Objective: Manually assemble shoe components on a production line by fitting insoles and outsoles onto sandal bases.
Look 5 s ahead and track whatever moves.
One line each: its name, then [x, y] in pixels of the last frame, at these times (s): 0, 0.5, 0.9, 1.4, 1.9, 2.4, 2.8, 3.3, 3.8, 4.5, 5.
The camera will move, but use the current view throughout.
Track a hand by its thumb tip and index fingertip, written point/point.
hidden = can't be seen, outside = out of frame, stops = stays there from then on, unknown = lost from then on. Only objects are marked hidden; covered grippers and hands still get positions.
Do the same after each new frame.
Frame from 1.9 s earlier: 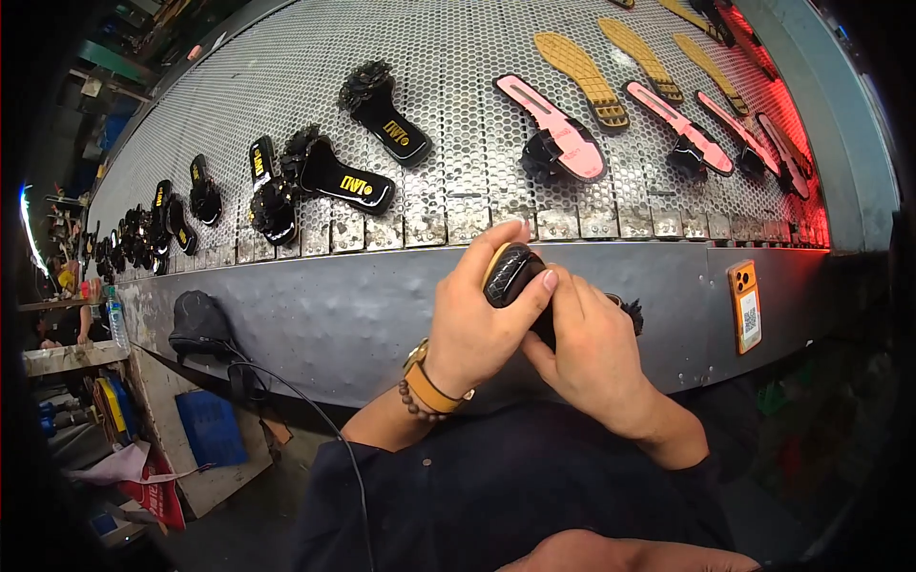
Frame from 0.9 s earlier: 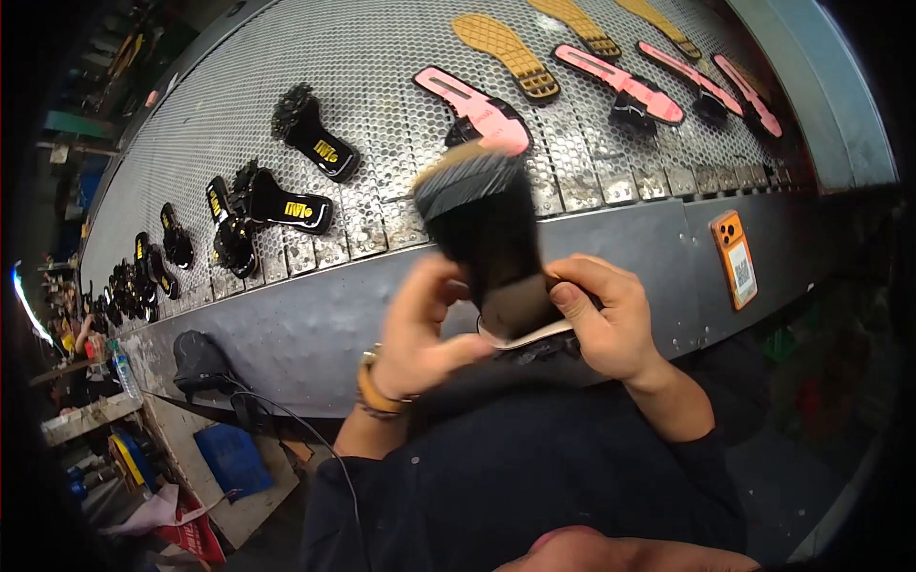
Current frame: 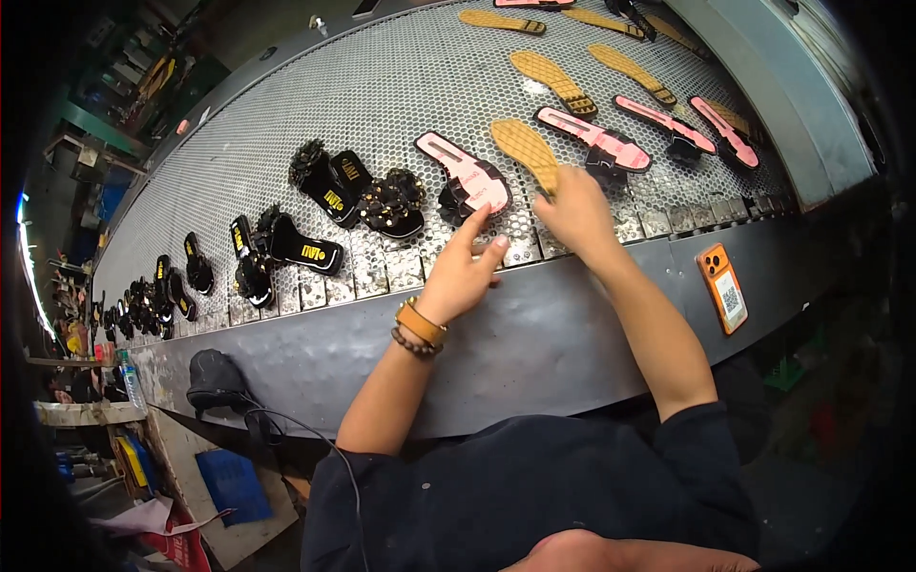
black flower sandal with pink underside 2: [465, 174] [477, 288] [515, 300] [557, 304] [565, 289] [704, 266] [623, 315] [630, 298] [640, 290] [656, 291] [532, 217]
tan rubber outsole 1: [532, 157] [638, 289] [565, 332] [565, 325] [562, 310] [675, 278] hidden hidden hidden [619, 298] hidden
left hand: [499, 241]/[485, 212] [405, 236]/[402, 209] [440, 258]/[513, 252] [513, 288]/[559, 267] [505, 252]/[515, 234] [622, 320]/[608, 268] [568, 265]/[584, 254] [552, 249]/[597, 247] [613, 278]/[602, 236] [593, 343]/[569, 238] [490, 226]/[497, 267]
right hand: [541, 202]/[559, 177] [636, 311]/[638, 289] [581, 348]/[572, 335] [572, 334]/[573, 334] [603, 353]/[597, 333] [680, 293]/[696, 251] [603, 369]/[620, 326] [601, 337]/[623, 282] [613, 330]/[634, 280] [657, 311]/[662, 294] [639, 194]/[631, 195]

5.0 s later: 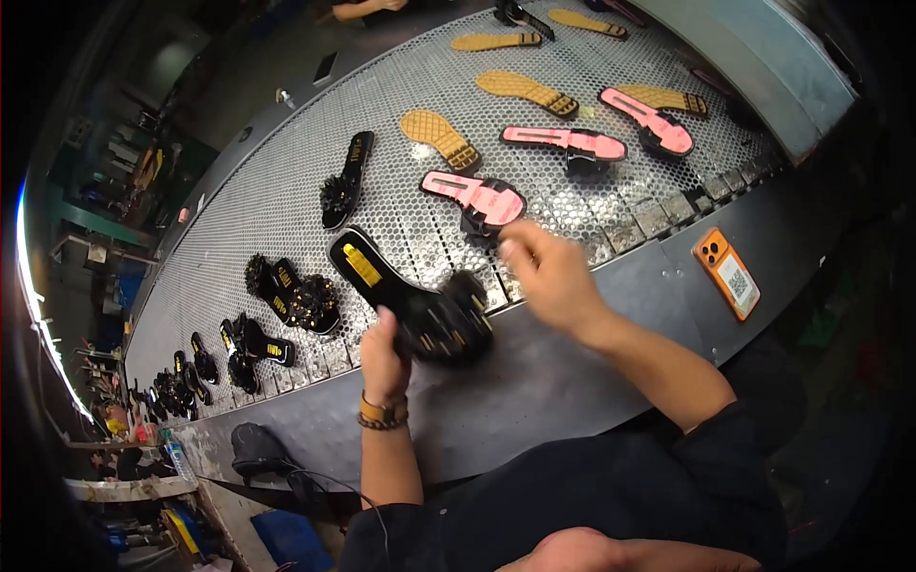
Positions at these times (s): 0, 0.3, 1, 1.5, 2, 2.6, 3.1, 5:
black flower sandal with pink underside 2: [412, 297] [367, 237] stops
black flower sandal with pink underside 3: [474, 199] [480, 194] [422, 200] [493, 316] [509, 335] [562, 324] [579, 314] [625, 289]
tan rubber outsole 2: [439, 139] [439, 139] [473, 180] [625, 307] [592, 335] [568, 344] [591, 329] hidden
left hand: [379, 313]/[396, 345] [446, 270]/[479, 261] [442, 250]/[439, 229] [426, 292]/[414, 260] [463, 312]/[482, 275] [510, 315]/[553, 284] [553, 301]/[562, 270] [547, 282]/[590, 248]
right hand: [512, 248]/[512, 248] [535, 200]/[527, 183] [503, 224]/[506, 201] [633, 341]/[647, 315] [609, 354]/[588, 339] [579, 349]/[582, 344] [586, 339]/[595, 336] [624, 329]/[624, 268]

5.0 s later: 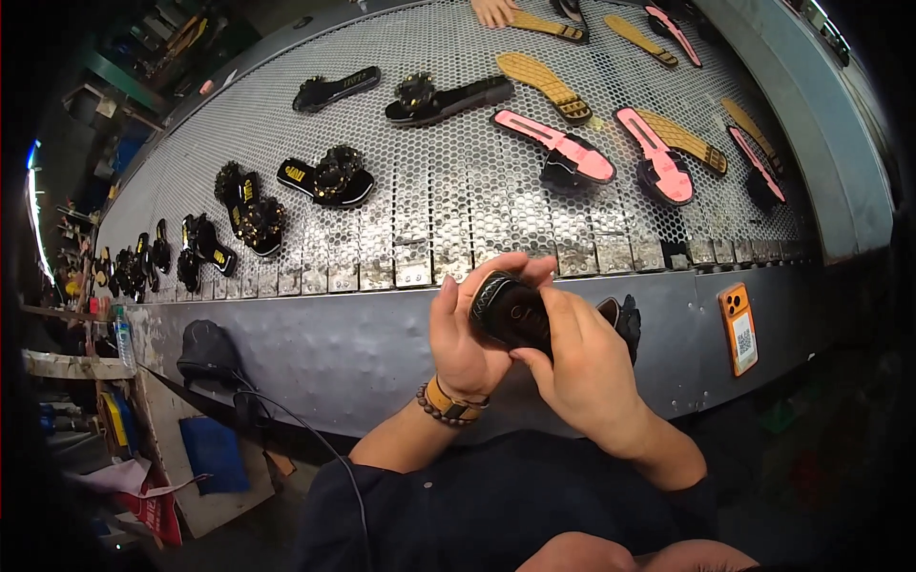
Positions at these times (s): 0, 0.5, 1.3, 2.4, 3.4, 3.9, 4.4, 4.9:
black flower sandal with pink underside 3: [544, 315] [556, 328] [554, 329] [428, 170] stops
black flower sandal with pink underside 4: [555, 147] [555, 147] [555, 147] [491, 196] [479, 269] [492, 312] [636, 319] [660, 322]
tan rubber outsole 2: hidden [507, 293] [540, 283] hidden hidden hidden hidden hidden
tan rubber outsole 3: [544, 86] [544, 86] [544, 86] [547, 85] [643, 352] [706, 329] [658, 350] [671, 340]
left hand: [454, 277]/[517, 259] [538, 318]/[530, 289] [551, 378]/[549, 309] [504, 245]/[515, 246] [405, 249]/[411, 241] [422, 263]/[437, 209] [617, 289]/[655, 269] [649, 300]/[674, 282]
right hand: [527, 355]/[548, 292] [546, 361]/[559, 305] [598, 350]/[593, 330] [559, 131]/[562, 112] [644, 372]/[696, 300] [701, 364]/[696, 330] [670, 371]/[660, 365] [670, 356]/[664, 358]

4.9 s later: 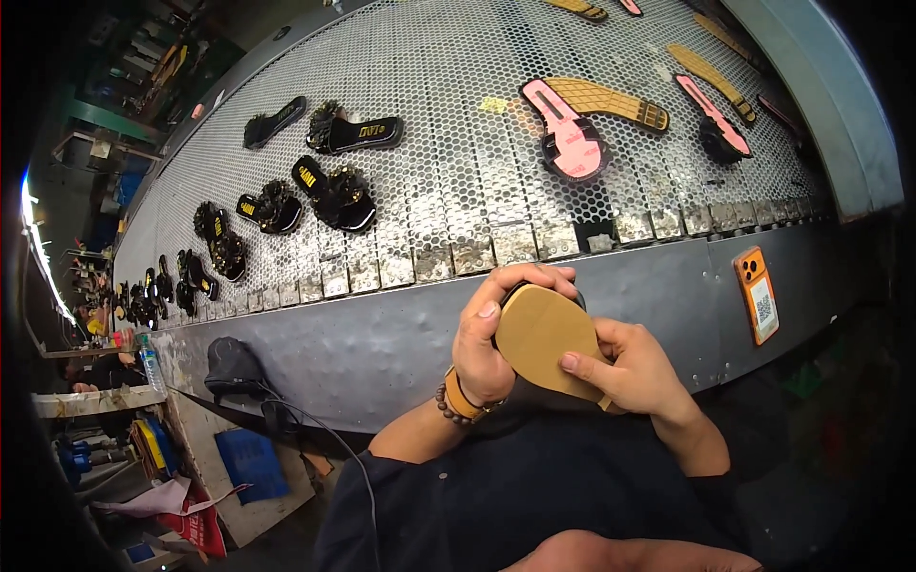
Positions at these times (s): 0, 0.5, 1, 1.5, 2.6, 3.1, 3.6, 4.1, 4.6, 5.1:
black flower sandal with pink underside 4: [544, 322] [570, 326] [683, 276] [660, 326] [659, 289] [653, 333] [574, 276] [489, 198] stops
black flower sandal with pink underside 5: [563, 130] [563, 130] [563, 130] [563, 130] [563, 130] [563, 130] [563, 130] [563, 130] [583, 145] [615, 256]
tan rubber outsole 3: [552, 343] [597, 339] [746, 300] [653, 289] [655, 262] [789, 295] hidden hidden hidden hidden
tan rubber outsole 4: [607, 102] [607, 102] [607, 102] [607, 102] [607, 102] [607, 102] [607, 102] [608, 117] [702, 254] [721, 237]
left hand: [495, 307]/[547, 279] [561, 303]/[569, 271] [550, 286]/[569, 265] [578, 259]/[606, 239] [654, 270]/[638, 222] [640, 383]/[643, 415] [592, 301]/[586, 281] [537, 212]/[510, 176] [584, 180]/[572, 172] [566, 202]/[554, 169]
right hand: [565, 358]/[571, 356] [584, 358]/[588, 347] [756, 270]/[755, 233] [593, 377]/[598, 329] [630, 316]/[659, 267] [673, 331]/[677, 303] [625, 289]/[619, 294] [643, 141]/[654, 119] [707, 314]/[731, 276] [734, 283]/[731, 256]

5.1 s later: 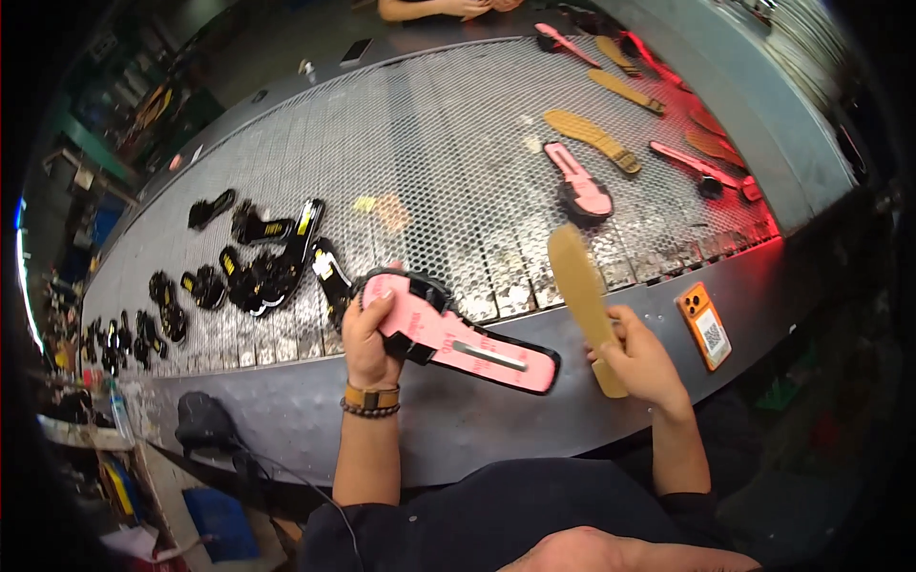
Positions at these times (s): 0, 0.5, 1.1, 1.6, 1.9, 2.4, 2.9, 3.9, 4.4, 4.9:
black flower sandal with pink underside 5: [451, 336] [466, 348] [500, 357] [526, 349] [544, 309] [590, 344] [580, 345] [589, 327] [594, 314] [626, 314]
tan rubber outsole 4: [587, 303] [530, 375] [514, 370] [537, 362] [557, 307] [524, 310] [519, 303] hidden hidden [593, 302]
left hand: [389, 292]/[393, 261] [415, 309]/[469, 290] [462, 331]/[512, 315] [519, 328]/[522, 302] [465, 291]/[480, 275] [538, 315]/[543, 287] [532, 296]/[540, 280] [540, 290]/[556, 274] [531, 273]/[569, 268] [632, 312]/[606, 263]
right hand: [602, 348]/[600, 321] [543, 400]/[540, 389] [526, 383]/[537, 379] [547, 384]/[549, 370] [656, 313]/[647, 288] [548, 397]/[544, 349] [715, 121]/[688, 114] [582, 355]/[597, 301] [586, 340]/[601, 288] [602, 341]/[630, 289]

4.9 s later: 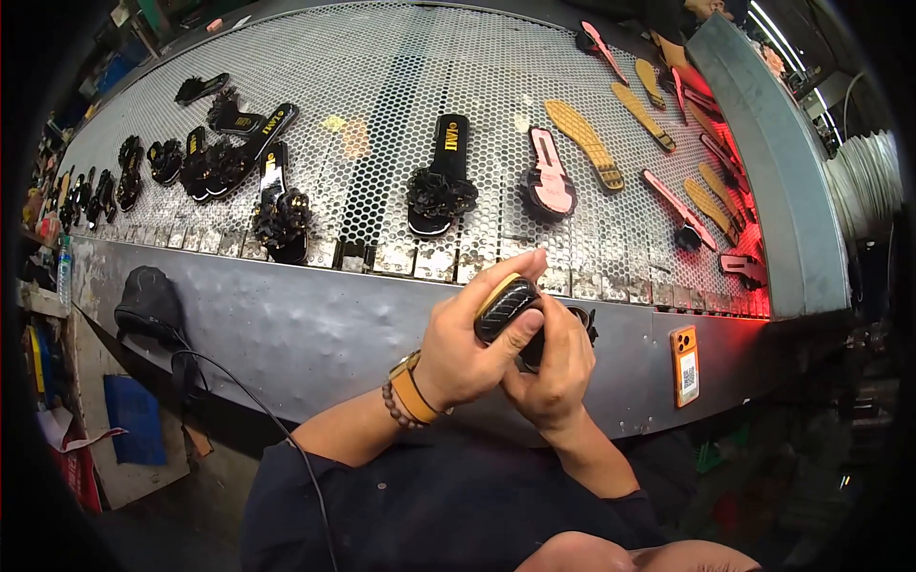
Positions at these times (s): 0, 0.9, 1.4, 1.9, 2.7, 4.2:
black flower sandal with pink underside 5: [532, 317] [588, 369] [517, 324] [460, 162] [495, 207] [495, 207]
black flower sandal with pink underside 6: [548, 174] [548, 174] [548, 174] [548, 174] [564, 315] [604, 339]
tan rubber outsole 4: [498, 290] [565, 359] hidden hidden hidden hidden
tan rubber outsole 5: [584, 143] [584, 143] [584, 143] [578, 154] [628, 331] [591, 359]
left hand: [537, 317]/[529, 256] [508, 426]/[528, 409] [497, 324]/[491, 351] [511, 243]/[500, 202] [516, 237]/[525, 214] [588, 321]/[606, 306]
right hand: [501, 336]/[549, 294] [577, 380]/[595, 355] [524, 329]/[514, 346] [592, 205]/[608, 191] [633, 358]/[637, 336] [597, 366]/[590, 371]

